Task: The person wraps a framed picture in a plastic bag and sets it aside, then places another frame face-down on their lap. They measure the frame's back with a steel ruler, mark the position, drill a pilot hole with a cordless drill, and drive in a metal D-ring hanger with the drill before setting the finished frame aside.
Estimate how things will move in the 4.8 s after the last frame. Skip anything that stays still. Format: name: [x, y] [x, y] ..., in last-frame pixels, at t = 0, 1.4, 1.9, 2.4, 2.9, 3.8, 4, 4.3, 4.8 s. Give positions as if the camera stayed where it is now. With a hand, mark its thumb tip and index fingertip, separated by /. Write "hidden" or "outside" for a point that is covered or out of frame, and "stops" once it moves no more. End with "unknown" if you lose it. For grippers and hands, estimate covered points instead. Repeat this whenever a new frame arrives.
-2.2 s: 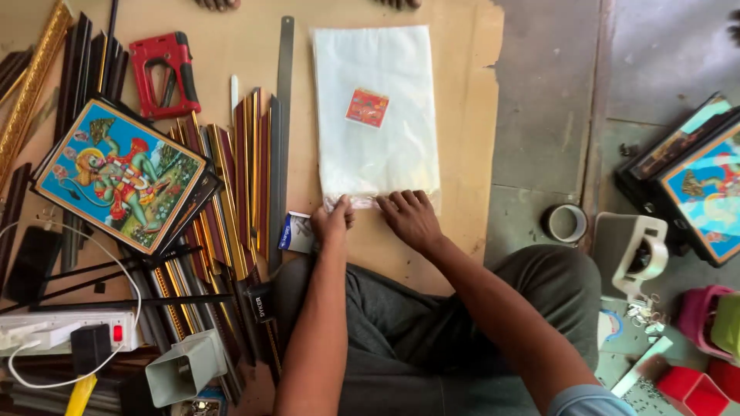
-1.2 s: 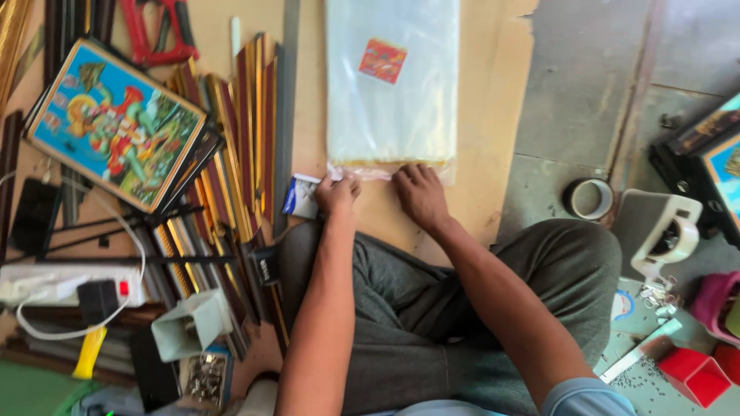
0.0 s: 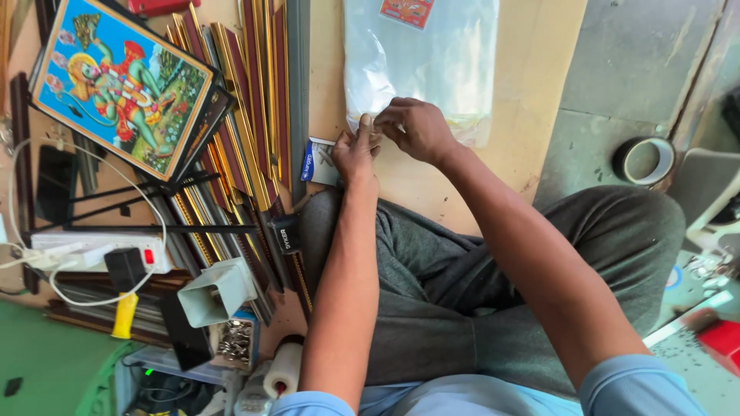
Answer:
pack of clear plastic bags with red label: [421, 52] [450, 22] [445, 45] [445, 40] [457, 35] [427, 47] [437, 54] [439, 49] [453, 0]
left hand: [368, 118]/[367, 124] [380, 128]/[372, 129] [408, 125]/[404, 112] [398, 117]/[399, 118] [398, 121]/[399, 122] [445, 128]/[443, 125] [445, 121]/[442, 123] [447, 115]/[443, 117] [438, 115]/[435, 116]
right hand: [384, 129]/[378, 123] [448, 56]/[449, 51] [429, 110]/[432, 107] [510, 109]/[508, 101] outside [473, 144]/[480, 143] [498, 131]/[505, 136] [541, 123]/[552, 136] [497, 138]/[486, 109]

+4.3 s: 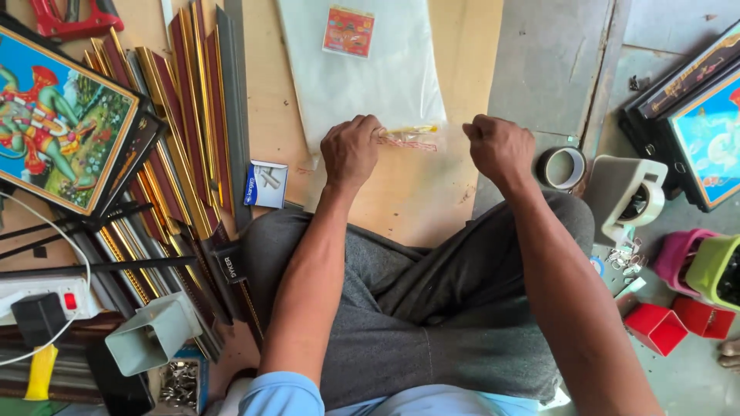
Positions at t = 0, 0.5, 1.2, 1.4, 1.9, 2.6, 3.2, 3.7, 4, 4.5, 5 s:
pack of clear plastic bags with red label: [361, 64] [378, 18] [376, 50] [373, 56] [373, 71] [366, 72] [364, 77] [367, 68] [361, 70] [366, 67] [367, 59]
left hand: [378, 126]/[375, 128] [371, 127]/[368, 127] [364, 107]/[356, 82] [375, 111]/[367, 68] [390, 115]/[371, 61] [399, 148]/[391, 110] [401, 139]/[394, 143] [401, 138]/[396, 138] [394, 111]/[388, 113] [381, 96]/[379, 97] [400, 62]/[390, 67]
right hand: [467, 126]/[478, 137] [428, 143]/[414, 117] [401, 147]/[400, 120] [395, 143]/[390, 125] [379, 157]/[369, 157] [417, 165]/[408, 151] [417, 167]/[414, 138] [399, 165]/[397, 155] [399, 168]/[399, 162] [387, 150]/[386, 142] [391, 166]/[386, 146]

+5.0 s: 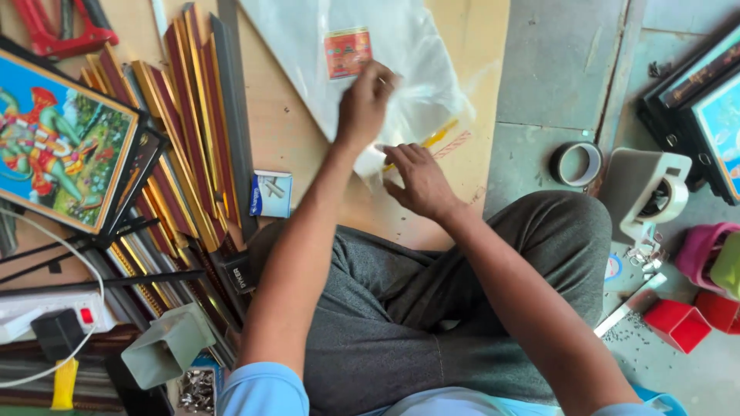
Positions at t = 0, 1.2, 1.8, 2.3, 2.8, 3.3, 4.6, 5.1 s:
pack of clear plastic bags with red label: [364, 64] [363, 14] stops
framed Hanuman picture with dark back: [49, 141] [49, 141] [53, 114] [52, 88] [317, 52] [587, 369] [525, 351] [530, 319]
left hand: [397, 76]/[387, 79] [152, 165]/[119, 158] [84, 163]/[88, 176] [44, 126]/[56, 130] [263, 229]/[259, 212] [509, 397]/[523, 386] [573, 316]/[590, 250] [558, 291]/[589, 258]
right hand: [390, 180]/[385, 161] [364, 134]/[358, 95] [575, 305]/[584, 286] [581, 362]/[576, 341] [664, 370]/[629, 332] [626, 377]/[628, 351] [713, 314]/[719, 308] [573, 302]/[577, 285]

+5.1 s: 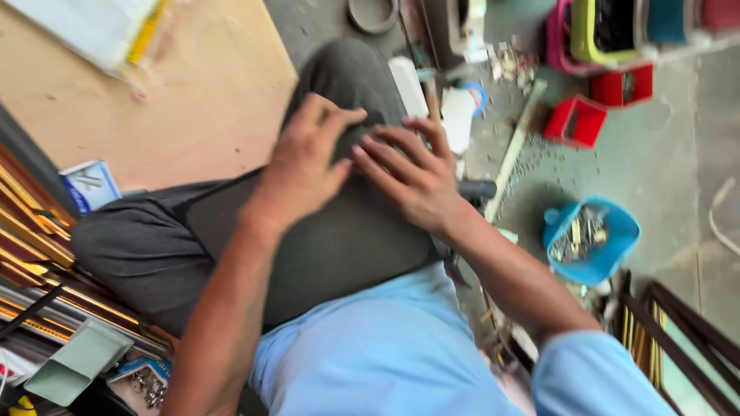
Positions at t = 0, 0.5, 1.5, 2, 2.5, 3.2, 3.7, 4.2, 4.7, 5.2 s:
framed Hanuman picture with dark back: [314, 225] [314, 233] [329, 225] [284, 249] [282, 250] [288, 255] [301, 237] [286, 232] [280, 229] [304, 224]
wooden-handled hammer: [431, 98] [431, 98] [431, 98] [431, 98] [431, 98] [431, 98] [431, 98] [461, 136] [507, 198] [520, 140]
small round black frame foot: hidden hidden [376, 128] [368, 141] [362, 141] [368, 147] [374, 143] [367, 136] [367, 133] [379, 132]
left hand: [360, 166]/[360, 110] [359, 147]/[352, 118] [370, 151]/[364, 117] [366, 153]/[354, 132] [369, 155]/[350, 127] [368, 156]/[350, 132] [372, 156]/[360, 128] [377, 177]/[335, 118] [376, 172]/[336, 118] [381, 174]/[350, 121]
right hand: [381, 169]/[370, 149] [382, 164]/[369, 127] [502, 118]/[505, 117] [412, 144]/[414, 137] [384, 142]/[381, 139] [426, 161]/[437, 152] [486, 250]/[486, 245] [459, 148]/[462, 124] [481, 198]/[473, 190] [513, 176]/[508, 145]

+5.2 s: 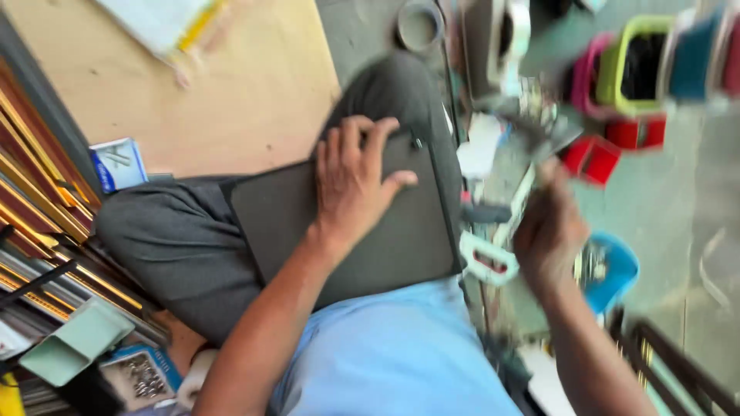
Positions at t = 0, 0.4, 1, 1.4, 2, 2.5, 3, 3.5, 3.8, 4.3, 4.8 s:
framed Hanuman picture with dark back: [345, 220] [342, 223] [325, 236] [321, 239] [322, 237] [325, 236] [325, 235] [336, 226] [381, 172] [377, 221] [374, 227]
cordless drill: [486, 213] [486, 213] [470, 201] [567, 194] [519, 166] [507, 184] [506, 180] [477, 256] [491, 273] stops
wooden-handled hammer: [546, 168] [515, 189] [512, 203] [510, 210] stops
small round black frame foot: [416, 143] [413, 144] [399, 154] hidden hidden hidden hidden hidden hidden [285, 157] [277, 163]
left hand: [410, 184]/[392, 129] [408, 183]/[394, 127] [402, 171]/[400, 141] [401, 162]/[402, 150] [402, 159]/[404, 146] [405, 159]/[403, 146] [402, 156]/[403, 146] [411, 121]/[394, 95] [318, 54]/[295, 38] [433, 152]/[425, 99] [429, 153]/[429, 99]
right hand: [534, 200]/[535, 171] [519, 210]/[524, 189] [479, 229]/[482, 187] [548, 226]/[552, 196] [523, 209]/[520, 164] [541, 215]/[519, 158] [532, 216]/[521, 168] [493, 267]/[496, 248] [499, 224]/[496, 210] [442, 208]/[453, 171] [644, 90]/[650, 71]

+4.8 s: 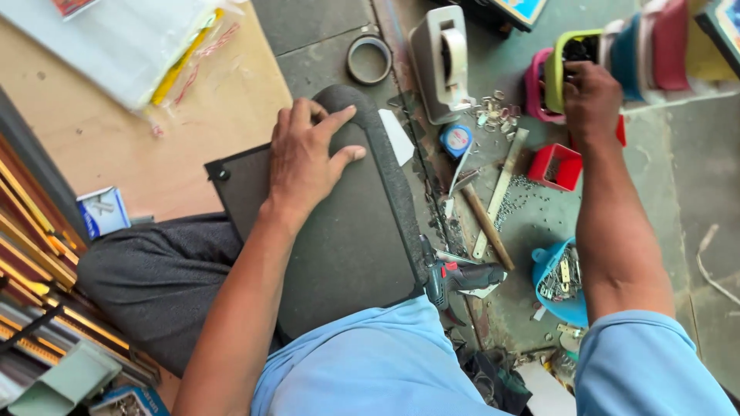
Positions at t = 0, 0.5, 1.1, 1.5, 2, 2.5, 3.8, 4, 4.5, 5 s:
framed Hanuman picture with dark back: [318, 225] [311, 239] [311, 236] [318, 227] [326, 219] [313, 223] [306, 231] [306, 232] [306, 231] [310, 226]
small round black frame foot: [222, 174] [219, 174] [220, 177] [229, 173] [239, 169] [223, 176] [220, 179] [220, 179] [221, 181] [227, 176]
small round black frame foot: hidden hidden hidden hidden [357, 130] [348, 131] hidden hidden [341, 134] [347, 134]
left hand: [359, 156]/[350, 109] [363, 165]/[358, 118] [355, 161]/[341, 115] [350, 143]/[345, 112] [358, 143]/[350, 114] [348, 145]/[338, 106] [339, 141]/[327, 117] [339, 140]/[327, 117] [340, 143]/[331, 118] [346, 142]/[344, 126]
right hand: [569, 86]/[568, 69] [562, 85]/[567, 75] [378, 136]/[373, 127] [370, 145]/[358, 120] [488, 151]/[491, 144] [481, 134]/[487, 135] [341, 128]/[348, 128] [338, 128]/[350, 125] [366, 134]/[378, 134] [446, 295]/[450, 261]

